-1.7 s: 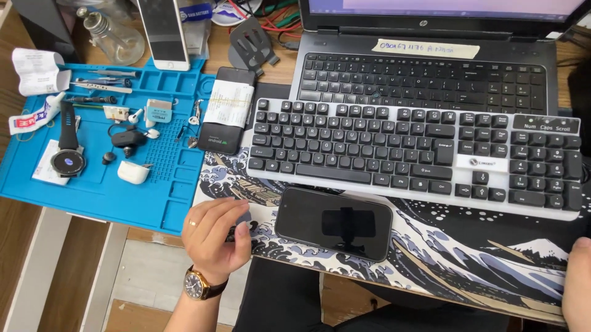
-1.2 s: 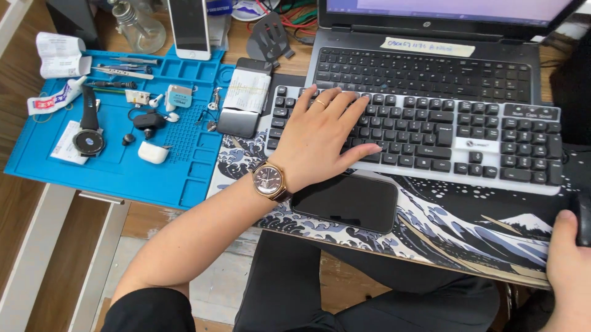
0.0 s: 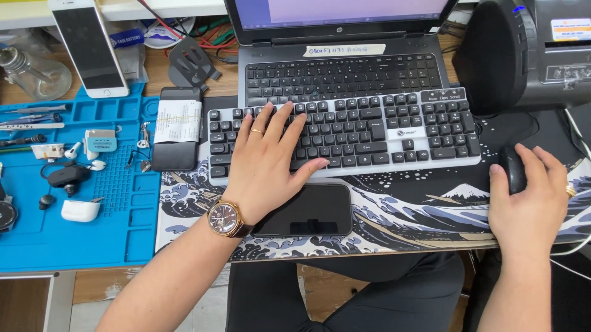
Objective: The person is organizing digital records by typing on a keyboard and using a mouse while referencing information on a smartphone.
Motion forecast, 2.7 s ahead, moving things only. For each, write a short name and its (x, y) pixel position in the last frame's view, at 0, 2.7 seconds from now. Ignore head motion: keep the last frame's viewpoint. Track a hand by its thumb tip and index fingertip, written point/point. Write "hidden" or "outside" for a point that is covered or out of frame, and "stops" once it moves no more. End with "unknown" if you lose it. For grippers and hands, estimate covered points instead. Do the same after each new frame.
right hand: (498, 168)/(519, 148) (498, 174)/(516, 167)

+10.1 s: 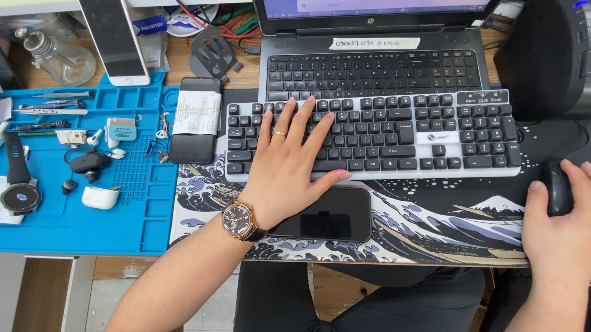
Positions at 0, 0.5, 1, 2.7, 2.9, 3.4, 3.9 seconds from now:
right hand: (542, 186)/(564, 164) (539, 187)/(562, 165) (539, 186)/(564, 163) (536, 190)/(555, 167) (535, 193)/(551, 170) unknown

